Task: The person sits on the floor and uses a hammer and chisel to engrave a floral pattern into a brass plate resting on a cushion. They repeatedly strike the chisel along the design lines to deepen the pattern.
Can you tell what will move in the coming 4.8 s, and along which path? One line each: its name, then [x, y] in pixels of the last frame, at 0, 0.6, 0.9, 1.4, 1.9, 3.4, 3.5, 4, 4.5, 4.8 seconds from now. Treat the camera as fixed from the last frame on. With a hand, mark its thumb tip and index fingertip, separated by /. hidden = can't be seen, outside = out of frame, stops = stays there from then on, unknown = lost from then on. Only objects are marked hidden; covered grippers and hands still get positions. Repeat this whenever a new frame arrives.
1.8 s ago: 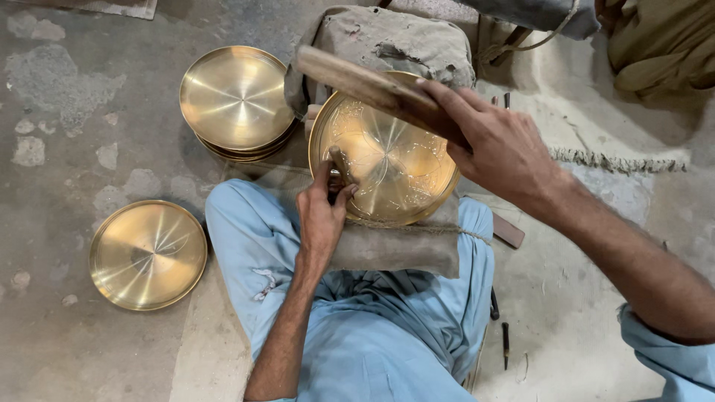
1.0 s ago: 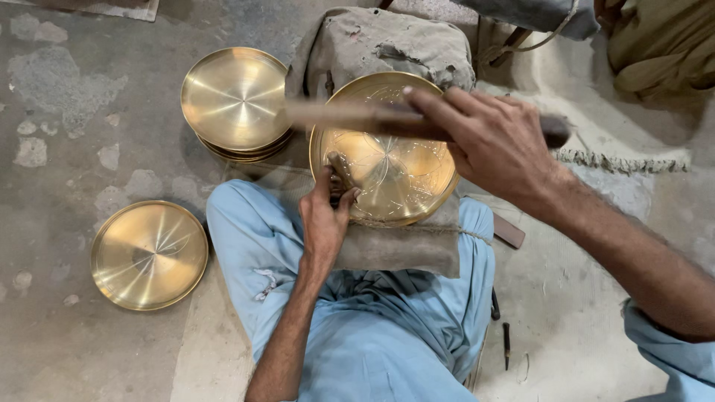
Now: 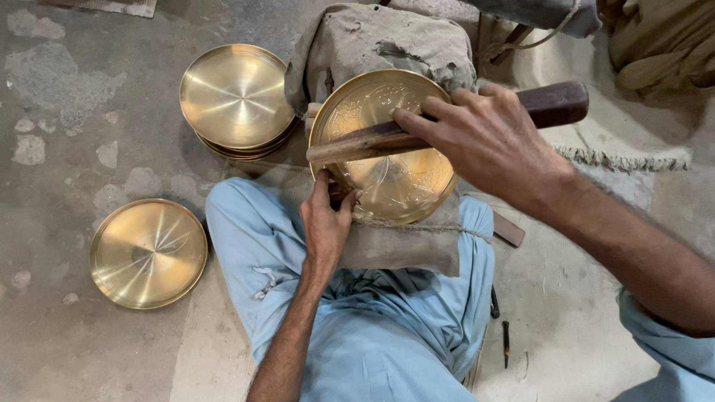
wooden mallet stick: [449, 128] [444, 124] [445, 126] [429, 129] [397, 131] [451, 128] [414, 133] [434, 131] [444, 133] [429, 135]
small engraving chisel: [341, 179] [341, 183] [343, 187] [341, 189] [341, 191] [350, 197] stops
left hand: [360, 185]/[337, 165] [362, 189]/[334, 163] [364, 190]/[338, 171] [366, 195]/[337, 177] [367, 198]/[334, 179] [371, 201]/[341, 187] [372, 198]/[342, 187] [373, 204]/[343, 193] stops
right hand: [443, 131]/[400, 111] [433, 126]/[392, 110] [433, 133]/[393, 114] [438, 134]/[389, 106] [417, 130]/[367, 101] [423, 142]/[390, 122] [421, 135]/[378, 112] [414, 147]/[379, 125] [419, 153]/[384, 128] [410, 150]/[378, 125]

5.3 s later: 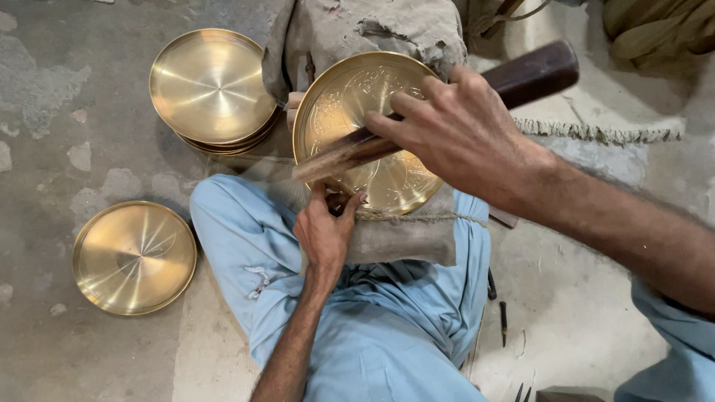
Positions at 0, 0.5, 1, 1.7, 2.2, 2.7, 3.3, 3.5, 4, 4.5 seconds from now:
wooden mallet stick: [436, 119] [414, 124] [407, 122] [500, 192] [506, 180] [494, 188] [514, 175] [515, 168] [516, 173] [510, 177]
small engraving chisel: [338, 188] [336, 186] [340, 185] [318, 154] [381, 139] [402, 157] [412, 164] [415, 164] stops
left hand: [361, 195]/[335, 189] [361, 195]/[336, 187] [364, 196]/[335, 180] [337, 182]/[315, 142] [383, 173]/[379, 130] [392, 181]/[405, 147] [398, 184]/[414, 151] [400, 183]/[418, 151] stops
right hand: [413, 136]/[372, 112] [410, 128]/[369, 103] [432, 127]/[380, 99] [421, 215]/[438, 206] [473, 227]/[493, 210] [475, 228]/[501, 197] [513, 214]/[532, 161] [516, 206]/[536, 152] [515, 211]/[537, 158] [523, 214]/[534, 163]

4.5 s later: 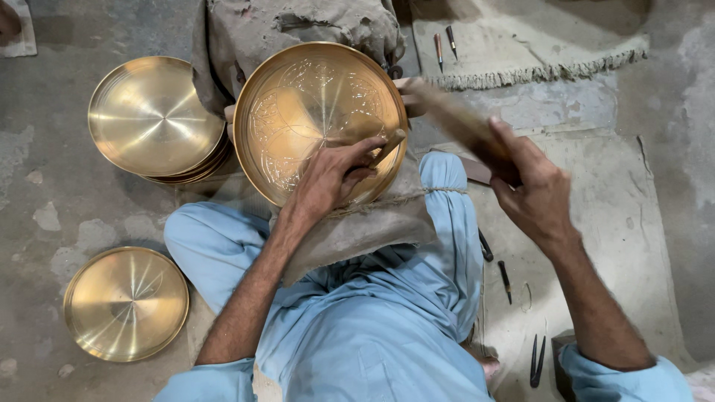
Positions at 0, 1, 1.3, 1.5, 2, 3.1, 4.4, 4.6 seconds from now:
wooden mallet stick: [478, 138] [481, 158] [481, 164] [488, 155] [484, 162] [498, 174] [460, 187] [456, 183]
small engraving chisel: [387, 150] [386, 155] [388, 156] [388, 157] [390, 160] [387, 169] [376, 167] [379, 168]
left hand: [372, 175]/[384, 137] [368, 181]/[384, 143] [370, 180]/[385, 141] [370, 181]/[386, 143] [369, 185]/[389, 148] [364, 190]/[386, 155] [359, 190]/[375, 154] [362, 193]/[380, 157]
right hand: [500, 172]/[498, 119] [500, 182]/[491, 132] [500, 191]/[490, 143] [497, 185]/[507, 135] [499, 193]/[503, 144] [484, 202]/[512, 156] [454, 232]/[479, 193] [458, 224]/[479, 184]

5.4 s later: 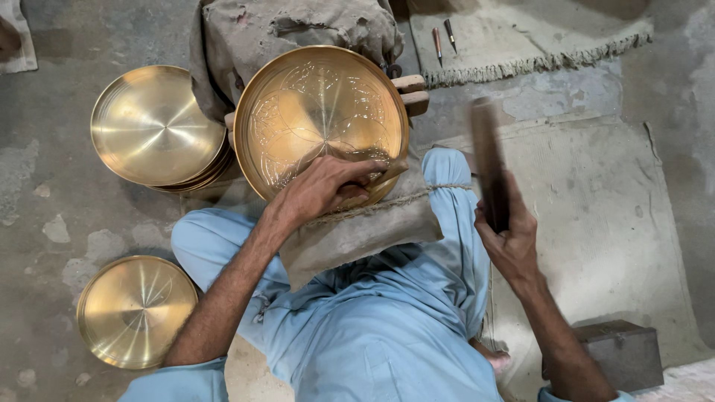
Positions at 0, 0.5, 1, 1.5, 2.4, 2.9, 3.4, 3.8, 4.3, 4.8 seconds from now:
wooden mallet stick: [490, 173] [493, 183] [489, 192] [484, 204] [463, 205] [468, 194] [460, 184] [503, 188] [452, 131] [405, 109]
small engraving chisel: [387, 175] [386, 179] [385, 184] [384, 187] [379, 188] [374, 181] [330, 156] [275, 169] [302, 152] [303, 158]
left hand: [366, 195]/[386, 162] [363, 200]/[386, 164] [359, 197]/[384, 169] [358, 201]/[384, 171] [352, 202]/[378, 174] [349, 199]/[370, 167] [333, 177]/[332, 140] [302, 179]/[272, 158] [322, 167]/[298, 146] [323, 168]/[297, 149]
right hand: [480, 213]/[508, 164] [477, 217]/[508, 173] [472, 225]/[504, 181] [468, 226]/[496, 187] [471, 232]/[481, 191] [473, 219]/[487, 177] [478, 210]/[471, 166] [447, 222]/[456, 211] [460, 175]/[467, 122] [439, 134]/[413, 89]

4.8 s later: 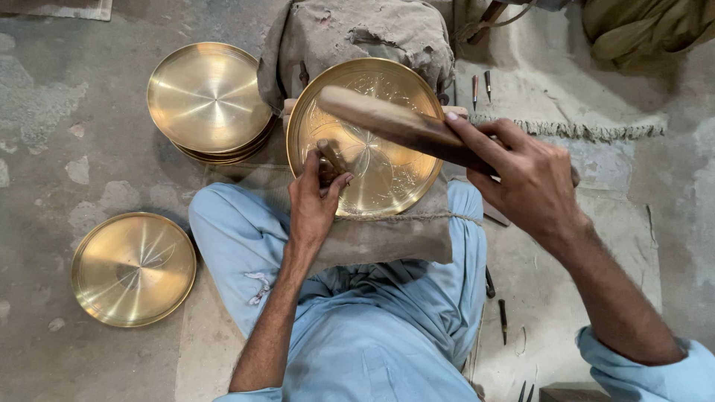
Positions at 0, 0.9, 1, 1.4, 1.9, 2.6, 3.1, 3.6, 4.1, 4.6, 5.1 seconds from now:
wooden mallet stick: [441, 136] [440, 119] [435, 117] [445, 129] [442, 129] [446, 135] [450, 139] [445, 139] [445, 141] [450, 140] [453, 144]
small engraving chisel: [332, 160] [336, 159] [336, 159] [338, 159] [340, 157] [345, 160] [344, 162] [346, 161] [349, 164] stops
left hand: [347, 173]/[328, 150] [351, 174]/[336, 143] [350, 172]/[335, 143] [352, 174]/[337, 146] [350, 176]/[338, 146] [351, 177]/[342, 146] [351, 182]/[340, 151] [351, 183]/[342, 152] [352, 183]/[345, 153] [351, 184]/[344, 154] [355, 187]/[349, 152]
right hand: [466, 167]/[454, 120] [463, 141]/[436, 93] [463, 138]/[432, 91] [454, 132]/[416, 103] [454, 138]/[420, 102] [458, 143]/[425, 108] [457, 143]/[416, 115] [459, 144]/[417, 114] [456, 144]/[418, 116] [462, 147]/[425, 116] [466, 155]/[430, 121]

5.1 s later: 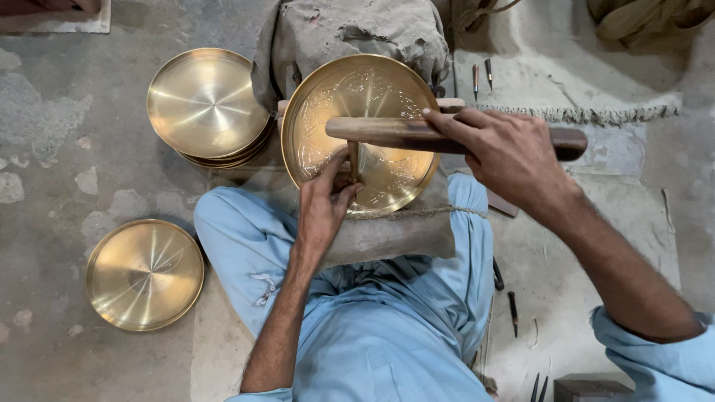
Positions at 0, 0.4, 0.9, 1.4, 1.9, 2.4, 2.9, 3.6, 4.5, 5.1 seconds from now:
wooden mallet stick: [454, 136] [423, 109] [439, 110] [478, 170] [474, 183] [468, 185] [467, 187] [487, 167] [475, 185] [483, 168]
small engraving chisel: [354, 161] [354, 160] [354, 160] [367, 149] [396, 163] [398, 167] [396, 164] [393, 161] stops
left hand: [357, 185]/[350, 150] [359, 186]/[349, 152] [360, 190]/[350, 151] [366, 176]/[366, 134] [377, 181]/[397, 151] [377, 184]/[397, 155] [378, 183]/[397, 152] [375, 182]/[393, 148] [375, 183]/[393, 152] [370, 186]/[389, 152]
right hand: [467, 147]/[429, 114] [462, 152]/[445, 94] [468, 159]/[461, 99] [481, 209]/[495, 176] [474, 224]/[494, 184] [476, 221]/[487, 179] [483, 214]/[487, 171] [496, 205]/[514, 159] [491, 207]/[485, 166] [497, 201]/[506, 153]

